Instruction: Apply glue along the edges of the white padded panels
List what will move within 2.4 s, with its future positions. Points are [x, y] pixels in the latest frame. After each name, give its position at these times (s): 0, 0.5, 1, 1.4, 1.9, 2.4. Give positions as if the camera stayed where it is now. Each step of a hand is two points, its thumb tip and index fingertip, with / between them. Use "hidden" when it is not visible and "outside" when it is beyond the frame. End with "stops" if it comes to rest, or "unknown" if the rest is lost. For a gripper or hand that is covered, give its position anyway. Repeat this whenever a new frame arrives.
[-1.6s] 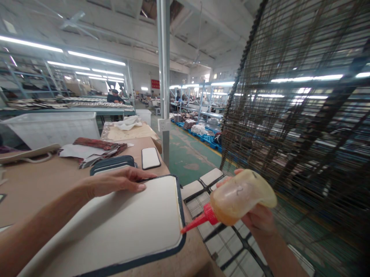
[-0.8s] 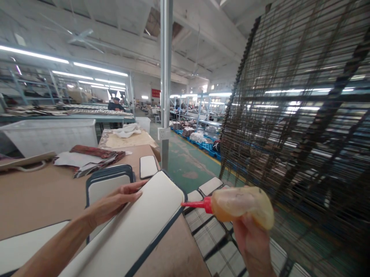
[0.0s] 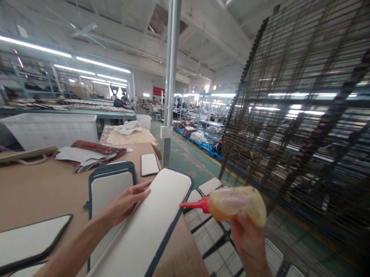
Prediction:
glue squeeze bottle with red nozzle: [232, 205] [226, 212] [222, 219] [221, 226] [220, 234] [211, 255]
white padded panel with dark trim: [145, 229] [142, 237] [140, 236] [140, 233] [143, 228] [140, 218]
left hand: [155, 192]/[157, 182] [156, 189]/[157, 180] [156, 183]/[158, 177] [156, 179]/[159, 174] [158, 170]/[158, 167] [152, 164]/[152, 161]
right hand: [239, 206]/[244, 191] [233, 214]/[236, 197] [229, 221]/[232, 200] [228, 229]/[231, 198] [227, 238]/[226, 205] [222, 254]/[222, 219]

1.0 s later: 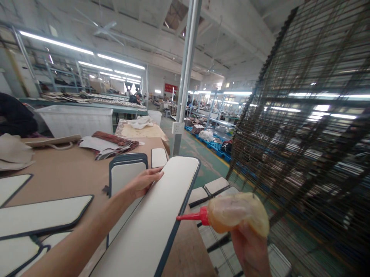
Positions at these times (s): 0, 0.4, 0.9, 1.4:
glue squeeze bottle with red nozzle: [233, 214] [231, 220] [229, 227] [219, 245]
white padded panel with dark trim: [153, 219] [153, 217] [156, 213] [153, 204]
left hand: [169, 174]/[170, 169] [169, 170]/[171, 166] [171, 163]/[170, 160] [166, 156]/[165, 154]
right hand: [241, 216]/[244, 197] [239, 223]/[242, 196] [237, 231]/[237, 202] [231, 246]/[232, 215]

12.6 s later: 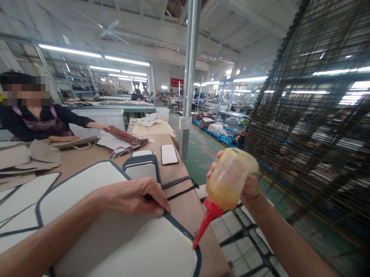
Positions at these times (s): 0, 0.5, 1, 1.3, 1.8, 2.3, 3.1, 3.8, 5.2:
glue squeeze bottle with red nozzle: [228, 182] [230, 180] [230, 177] [227, 180] [220, 183] [213, 188] [205, 190] [207, 184] [196, 187]
white padded panel with dark trim: [116, 235] [108, 229] [101, 227] [100, 228] [99, 229] [99, 231] [93, 226] [124, 206] [123, 213]
left hand: [166, 213]/[175, 224] [159, 206]/[163, 215] [152, 195]/[155, 204] unknown
right hand: [237, 172]/[220, 155] [239, 176]/[228, 158] [240, 179]/[229, 161] [237, 182]/[230, 162] [228, 185]/[220, 165] [221, 188]/[214, 164] [208, 190]/[206, 168] [212, 185]/[221, 173] [200, 189]/[210, 173]

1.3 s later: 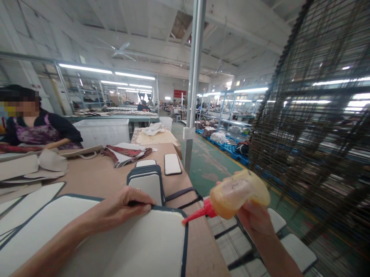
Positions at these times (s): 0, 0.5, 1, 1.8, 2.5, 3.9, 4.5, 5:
glue squeeze bottle with red nozzle: [235, 195] [228, 198] [221, 203] [212, 206] [214, 199] [203, 202] [199, 209] [193, 214]
white padded panel with dark trim: [105, 245] [103, 246] [103, 249] [96, 243] [127, 220] [127, 228] [125, 233] [124, 237]
right hand: [245, 198]/[236, 176] [237, 201]/[227, 179] [229, 204]/[220, 177] [216, 206]/[212, 181] [220, 200]/[228, 187] [207, 204]/[216, 187] [202, 210]/[211, 194] [197, 216]/[206, 198]

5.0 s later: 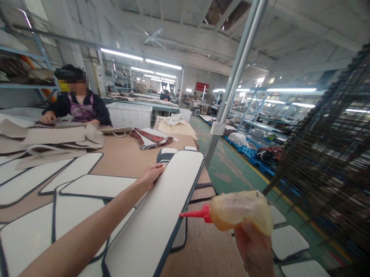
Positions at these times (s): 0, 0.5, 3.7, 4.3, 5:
glue squeeze bottle with red nozzle: [236, 212] [230, 218] hidden [282, 201] [287, 208]
white padded panel with dark trim: [159, 213] [157, 210] [178, 204] [160, 207] [156, 213]
left hand: [173, 167]/[168, 169] [166, 161]/[168, 165] [198, 190]/[201, 184] [182, 192]/[187, 187] [181, 192]/[187, 190]
right hand: [244, 215]/[249, 199] [236, 220]/[242, 203] unknown

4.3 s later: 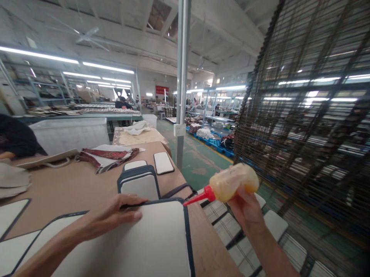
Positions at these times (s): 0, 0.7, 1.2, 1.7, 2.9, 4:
glue squeeze bottle with red nozzle: [230, 183] [233, 189] [233, 197] [233, 203] [235, 206] [230, 205]
white padded panel with dark trim: [119, 242] [112, 254] [109, 260] [104, 264] [105, 256] [138, 231]
left hand: [145, 212]/[152, 203] [141, 214]/[152, 206] [139, 215]/[152, 209] [134, 212]/[147, 209] [130, 208]/[142, 201] [139, 208]/[146, 202]
right hand: [240, 182]/[234, 166] [243, 191]/[235, 166] [243, 199]/[231, 174] [243, 205]/[229, 180] [244, 209]/[234, 183] [237, 207]/[245, 193]

